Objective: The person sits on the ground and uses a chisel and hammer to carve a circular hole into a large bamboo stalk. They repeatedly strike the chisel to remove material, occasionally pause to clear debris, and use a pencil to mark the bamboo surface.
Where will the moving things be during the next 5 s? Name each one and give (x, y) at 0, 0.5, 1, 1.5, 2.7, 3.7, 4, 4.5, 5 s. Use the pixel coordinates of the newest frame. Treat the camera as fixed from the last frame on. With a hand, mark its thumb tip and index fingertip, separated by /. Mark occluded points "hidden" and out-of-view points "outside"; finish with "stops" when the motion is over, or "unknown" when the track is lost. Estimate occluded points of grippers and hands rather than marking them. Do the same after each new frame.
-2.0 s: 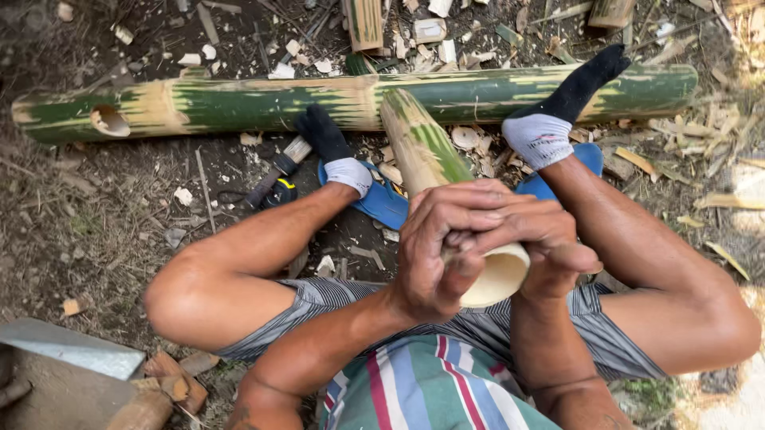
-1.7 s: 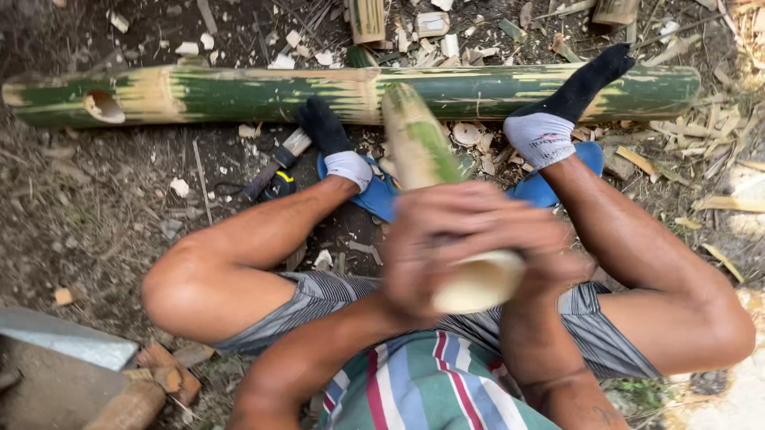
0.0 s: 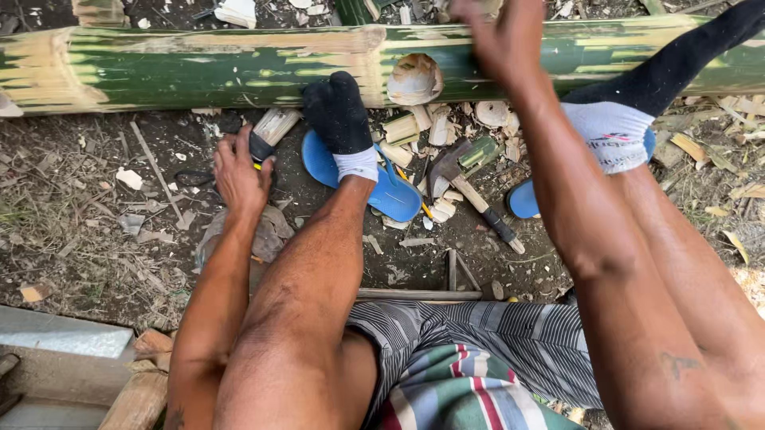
long green bamboo stalk with holes: hidden (379, 67) (387, 66) (387, 85) stops
wooden-handled chisel: (263, 141) (247, 150) (253, 103) hidden (417, 137) (411, 136) (409, 134) (410, 133) (405, 126)
claw hammer: (472, 197) (472, 197) (472, 197) (475, 198) (482, 234) (465, 275) (465, 278) (469, 212) (445, 275)
left hand: (271, 164)/(245, 128) (253, 169)/(224, 139) (281, 124)/(234, 85) unknown

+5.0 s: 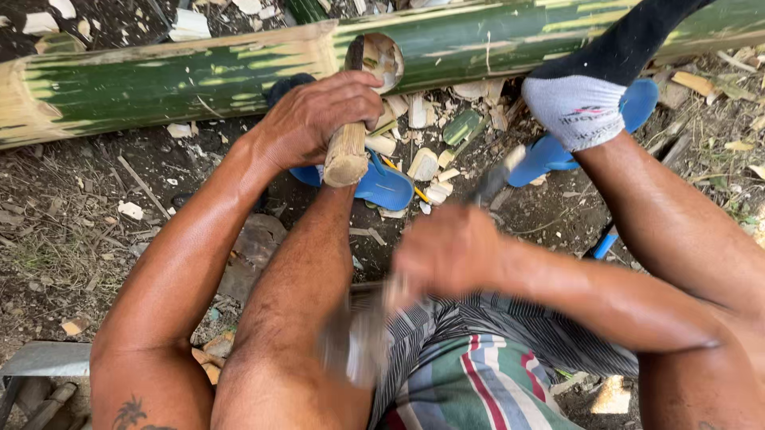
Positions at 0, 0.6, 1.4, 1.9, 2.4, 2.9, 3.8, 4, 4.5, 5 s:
wooden-handled chisel: (350, 119) (362, 90) (412, 121) (404, 120) (402, 113) (412, 108) (389, 96) (365, 83) (373, 80) (357, 50)
claw hammer: (412, 277) (413, 166) (485, 244) (495, 249) (489, 244) (494, 223) (440, 182) (394, 217) (445, 234) (480, 132)
left hand: (356, 145)/(374, 120) (377, 110)/(380, 96) (433, 154)/(456, 156) (428, 146)/(447, 143) (439, 136)/(464, 141) (442, 122)/(473, 124) (408, 127)/(414, 98) (383, 113)/(394, 99) (377, 95)/(395, 68) (382, 79)/(384, 40)
right hand: (393, 260)/(418, 235) (401, 192)/(431, 177) (457, 254)/(481, 243) (453, 222)/(482, 212) (454, 253)/(470, 243) (463, 219)/(466, 218) (407, 200)/(440, 197) (386, 239)/(426, 212) (418, 240)/(441, 206) (460, 152)/(478, 141)

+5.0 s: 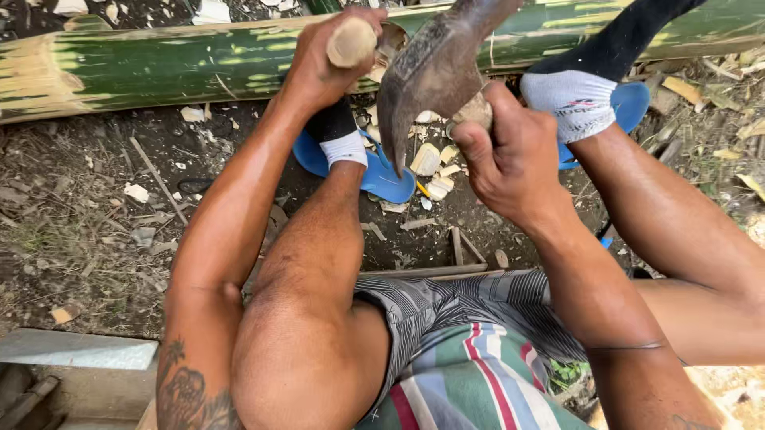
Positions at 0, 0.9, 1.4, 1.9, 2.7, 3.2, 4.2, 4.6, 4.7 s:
short bamboo tube with shaved side: hidden hidden hidden outside (428, 161) (374, 176) (364, 146) (326, 218) (290, 306)
wooden-handled chisel: (356, 43) (191, 166) (280, 158) hidden hidden (270, 179) stops
claw hammer: (469, 105) (437, 185) (437, 185) (437, 185) (437, 185) (448, 184) (565, 185) (517, 196) (539, 151)
left hand: (379, 74)/(381, 36) (217, 147)/(179, 136) (306, 158)/(272, 146) (284, 118)/(265, 92) (364, 132)/(403, 97) (390, 130)/(329, 62) (384, 150)/(330, 63) (388, 193)/(334, 150) (384, 230)/(249, 200)
right hand: (450, 124)/(466, 117) (379, 134)/(375, 86) (366, 99)/(376, 63) outside (525, 242)/(463, 186) (429, 177)/(451, 159) (674, 303)/(699, 303) (571, 347)/(636, 365) (562, 288)/(612, 288)

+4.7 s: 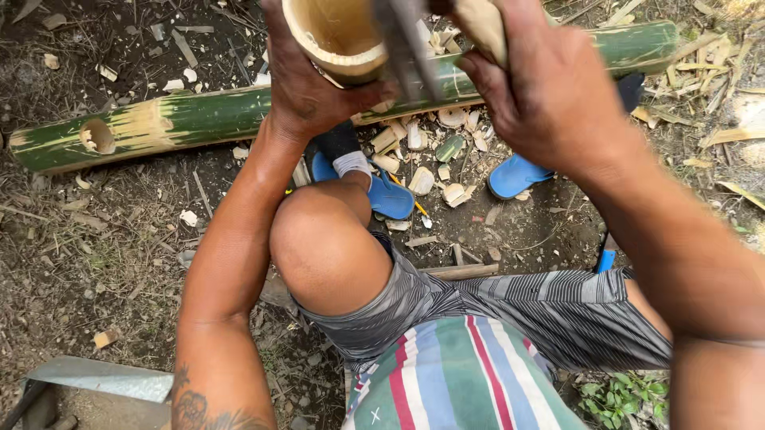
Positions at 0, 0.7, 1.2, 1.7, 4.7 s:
long green bamboo stalk with holes: (347, 98) (347, 98) (347, 98) (346, 91) (282, 107)
short bamboo tube with shaved side: (341, 36) outside outside (361, 26) hidden
claw hammer: (472, 26) (457, 190) (464, 186) stops
left hand: (390, 94)/(323, 8) (358, 94)/(330, 3) (337, 95)/(317, 50) (296, 105)/(305, 77) (279, 89)/(266, 83)
right hand: (490, 64)/(504, 28) (440, 144)/(433, 145) outside (462, 22)/outside (419, 217)/(411, 199)

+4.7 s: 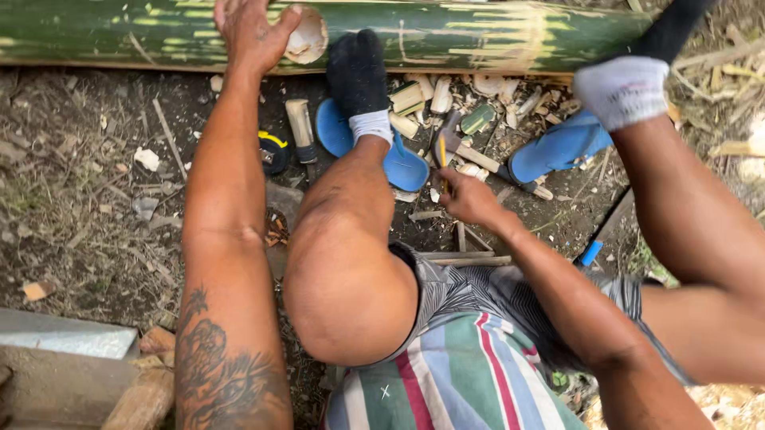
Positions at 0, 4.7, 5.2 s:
long green bamboo stalk with holes: (299, 33) (324, 4) (324, 4)
bamboo tube with rough-cut rim: hidden (576, 10) (627, 10)
left hand: (300, 12)/outside (564, 64)/outside (607, 68)/outside
right hand: (442, 198)/(436, 175) (572, 14)/outside (518, 20)/(525, 1)

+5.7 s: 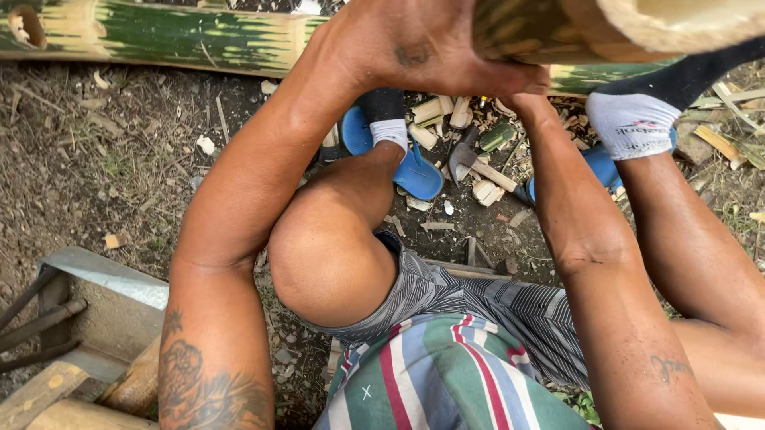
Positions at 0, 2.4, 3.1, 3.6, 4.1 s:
bamboo tube with rough-cut rim: (574, 26) (548, 60) hidden hidden outside
left hand: (515, 95)/(542, 19) (482, 78)/(485, 26) unknown
right hand: (491, 60)/(493, 48) (476, 98)/(477, 83) (478, 85)/(478, 72) (473, 71)/(472, 59) (455, 24)/(449, 18)

